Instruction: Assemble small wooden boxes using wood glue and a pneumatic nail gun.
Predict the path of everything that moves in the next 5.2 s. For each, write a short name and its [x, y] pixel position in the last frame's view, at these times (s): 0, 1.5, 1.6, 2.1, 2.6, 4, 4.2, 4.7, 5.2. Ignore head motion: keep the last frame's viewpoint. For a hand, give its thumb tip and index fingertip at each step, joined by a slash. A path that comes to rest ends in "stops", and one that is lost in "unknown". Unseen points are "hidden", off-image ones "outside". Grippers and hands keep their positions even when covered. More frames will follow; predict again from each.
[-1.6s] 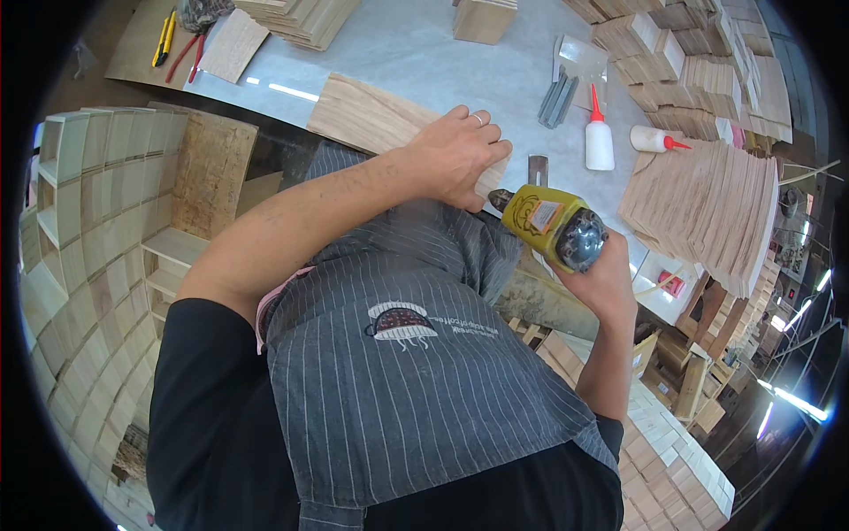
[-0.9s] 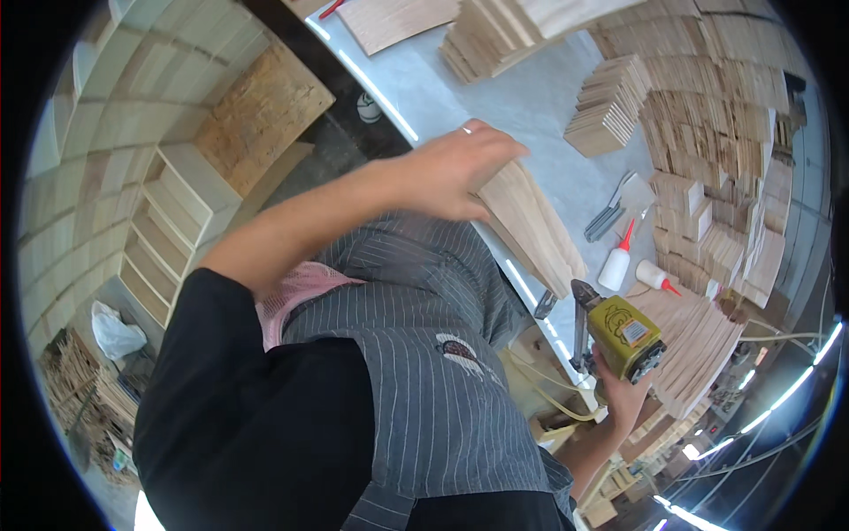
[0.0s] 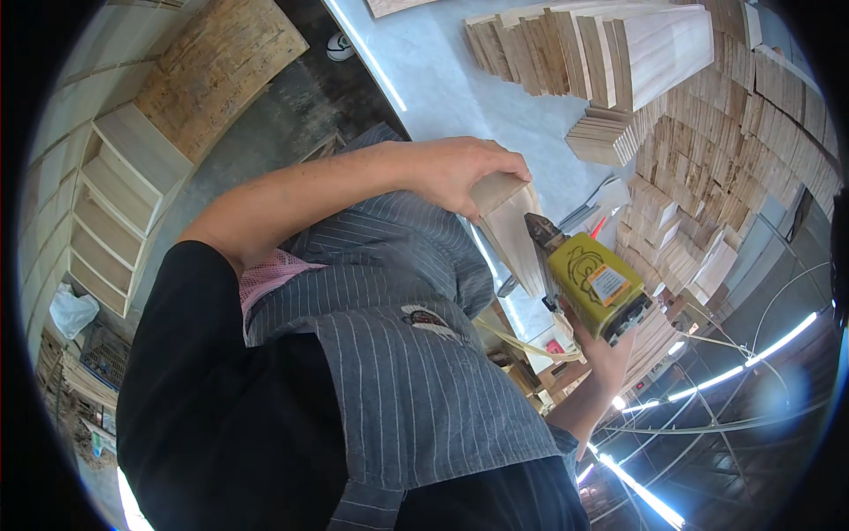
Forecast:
yellow pneumatic nail gun: [593, 281] [587, 254] [587, 255] [587, 253] [580, 250] stops
left hand: [473, 219]/[525, 178] [472, 228]/[526, 177] [472, 225]/[525, 177] [470, 221]/[525, 178] [492, 213]/[489, 183] [494, 205]/[482, 174] [494, 202]/[485, 172] [472, 208]/[518, 175] [471, 200]/[518, 174]
right hand: [563, 312]/[586, 286] [564, 279]/[581, 258] [563, 279]/[581, 258] [559, 282]/[582, 260] [562, 282]/[578, 263] stops

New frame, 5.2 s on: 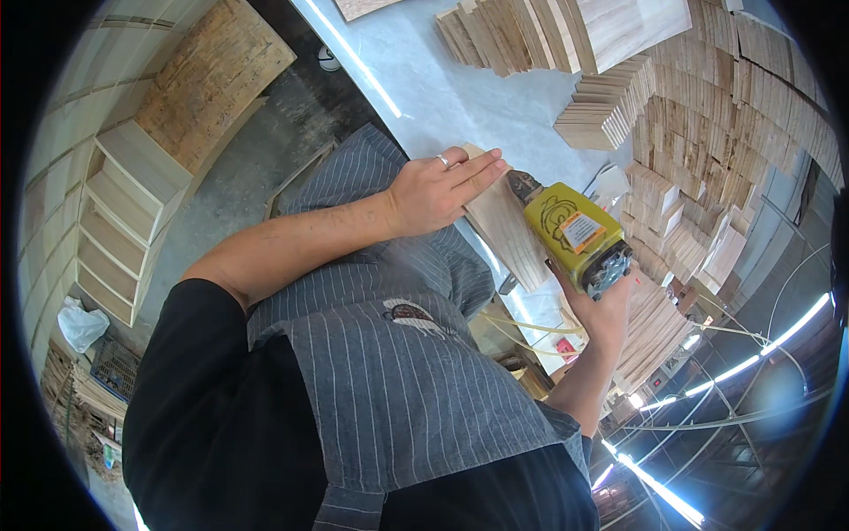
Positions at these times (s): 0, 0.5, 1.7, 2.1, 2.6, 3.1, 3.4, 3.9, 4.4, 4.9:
rectangular wooden box frame: [504, 222] [502, 219] [487, 216] [495, 217] [488, 197] [462, 165] [463, 170] [473, 188] [483, 194] [491, 203]
yellow pneumatic nail gun: [574, 232] [571, 230] [550, 242] [567, 258] [549, 309] [550, 299] stops
slotted dark metal blade: [508, 283] [508, 283] [508, 283] [508, 283] [508, 283] [508, 283] [522, 257] [593, 171] [601, 161] [601, 161]
white glue bottle with long red nozzle: hidden hidden hidden hidden [582, 248] [582, 248] [582, 248] [582, 248] [595, 265] [531, 265]
left hand: [459, 193]/[502, 163] [455, 205]/[485, 164] [440, 176]/[452, 165] [437, 186]/[447, 168] [457, 131]/[434, 124] [434, 104]/[405, 98] [432, 124]/[425, 99] [443, 138]/[442, 109] [408, 188]/[471, 97] [421, 195]/[473, 120]
right hand: [563, 270]/[578, 249] [559, 265]/[572, 245] [534, 271]/[550, 252] [546, 276]/[569, 259] [526, 315]/[557, 307] [519, 283]/[550, 295] [487, 255]/[507, 256] [572, 180]/[579, 178] [587, 264]/[582, 257] [506, 269]/[542, 261]

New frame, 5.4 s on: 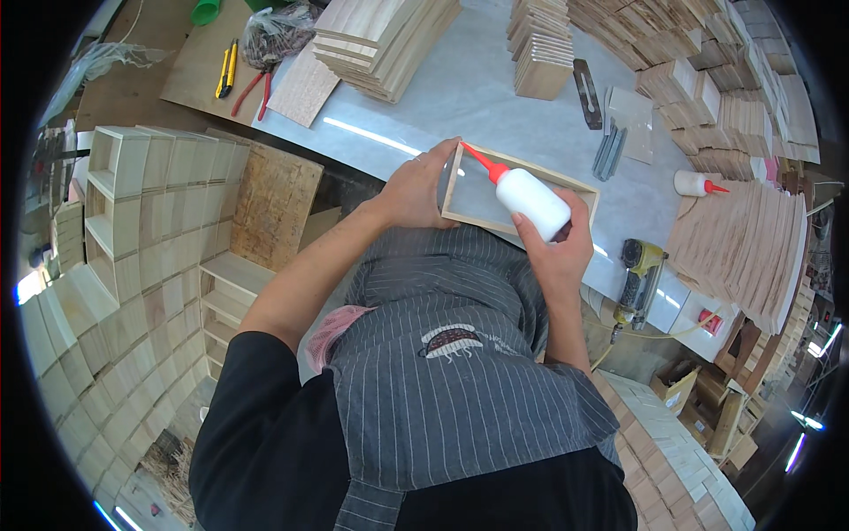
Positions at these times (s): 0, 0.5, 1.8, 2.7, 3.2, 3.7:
white glue bottle with long red nozzle: [531, 200] [532, 198] [582, 222] [626, 249] [632, 243] [551, 186]
right hand: [518, 218]/[555, 193] [519, 212]/[555, 188] [573, 228]/[600, 217] [619, 251]/[638, 249] [632, 251]/[652, 242] [548, 195]/[574, 175]

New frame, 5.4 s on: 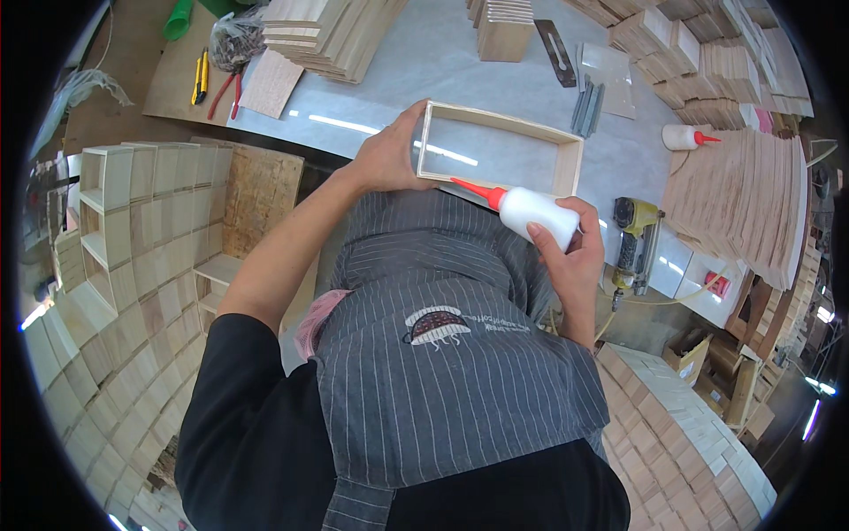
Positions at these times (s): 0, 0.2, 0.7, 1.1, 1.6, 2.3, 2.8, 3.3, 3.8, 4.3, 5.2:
rectangular wooden box frame: [499, 151] [499, 151] [503, 154] [504, 155] [505, 155] [505, 154] [505, 154] [504, 156] [504, 150] [491, 152] [528, 160]
white glue bottle with long red nozzle: [535, 215] [563, 229] [602, 247] [624, 256] [624, 201] [624, 206] [621, 225] [615, 251] [610, 256] [632, 157] [634, 154]
left hand: [435, 184]/[425, 100] [428, 184]/[420, 101] [424, 184]/[417, 101] [421, 184]/[415, 98] [419, 185]/[409, 99] [417, 183]/[410, 96] [418, 181]/[408, 95] [417, 183]/[408, 97] [415, 178]/[407, 92] [397, 174]/[405, 91] [394, 159]/[392, 115]
right hand: [532, 227]/[555, 204] [560, 238]/[587, 219] [601, 254]/[623, 241] [626, 262]/[644, 252] [628, 205]/[640, 202] [630, 210]/[641, 206] [627, 227]/[639, 223] [619, 256]/[633, 249] [614, 262]/[631, 254] [635, 157]/[645, 167] [791, 277]/[798, 273]

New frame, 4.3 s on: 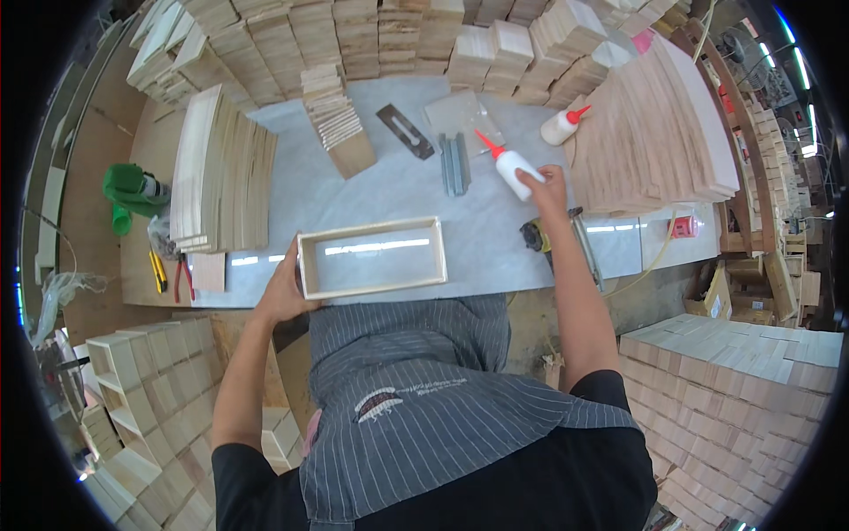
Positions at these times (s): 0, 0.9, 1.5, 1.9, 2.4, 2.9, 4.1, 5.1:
rectangular wooden box frame: [371, 258] [375, 262] [375, 262] [375, 262] [375, 262] [437, 249] stops
white glue bottle with long red nozzle: [517, 173] [500, 171] stops
thin plywood panel: hidden [723, 103] [664, 374] [386, 286] [357, 249] [363, 250] [370, 249] [370, 248]
left hand: [323, 304]/[300, 234] [303, 300]/[286, 268] [381, 340]/[376, 296] [427, 361]/[459, 287] [378, 290]/[396, 223] [384, 289]/[396, 227] stops
right hand: [517, 171]/[536, 172] [725, 165]/[736, 150] [639, 378]/[636, 372] [463, 347]/[474, 304] [431, 305]/[449, 258] [416, 291]/[433, 250] [412, 287]/[427, 250] [416, 288]/[427, 253]

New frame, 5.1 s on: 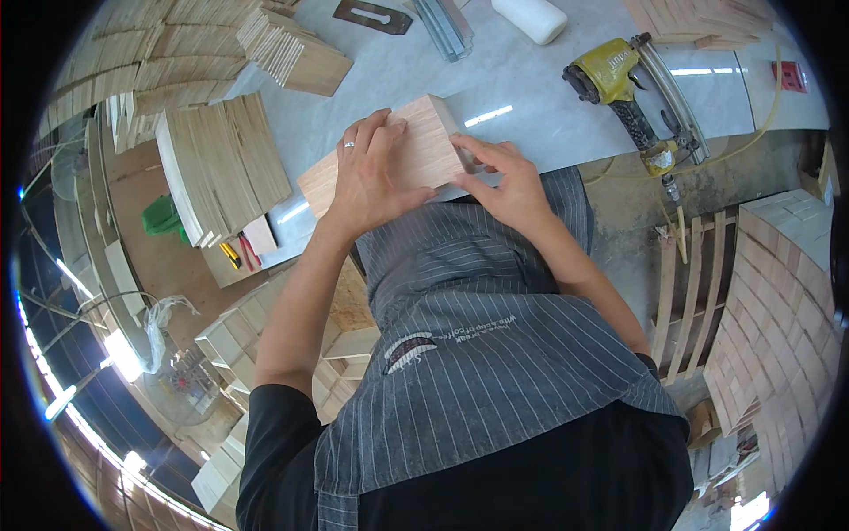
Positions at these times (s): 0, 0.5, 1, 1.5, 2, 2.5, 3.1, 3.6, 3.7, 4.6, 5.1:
rectangular wooden box frame: [454, 137] hidden hidden hidden hidden hidden hidden [382, 205] [381, 205] [375, 208] [370, 212]
yellow pneumatic nail gun: [617, 82] [618, 73] [556, 94] [502, 106] [502, 105] [510, 149] [506, 143] [456, 150] [441, 153] [424, 154] [416, 164]
left hand: [424, 195]/[402, 124] [430, 180]/[409, 118] [439, 180]/[414, 121] [441, 181]/[418, 124] [442, 178]/[419, 123] [445, 170]/[419, 115] [450, 168]/[424, 110] [369, 198]/[352, 137] [374, 193]/[358, 129] [378, 190]/[361, 135] [378, 191]/[361, 137]
right hand: [453, 186]/[457, 138] [614, 108]/[644, 51] [561, 137]/[569, 99] [521, 147]/[524, 106] [527, 137]/[526, 103] [534, 186]/[532, 147] [534, 180]/[537, 149] [474, 186]/[484, 151] [460, 188]/[468, 152] [448, 191]/[446, 148] [439, 195]/[439, 161]

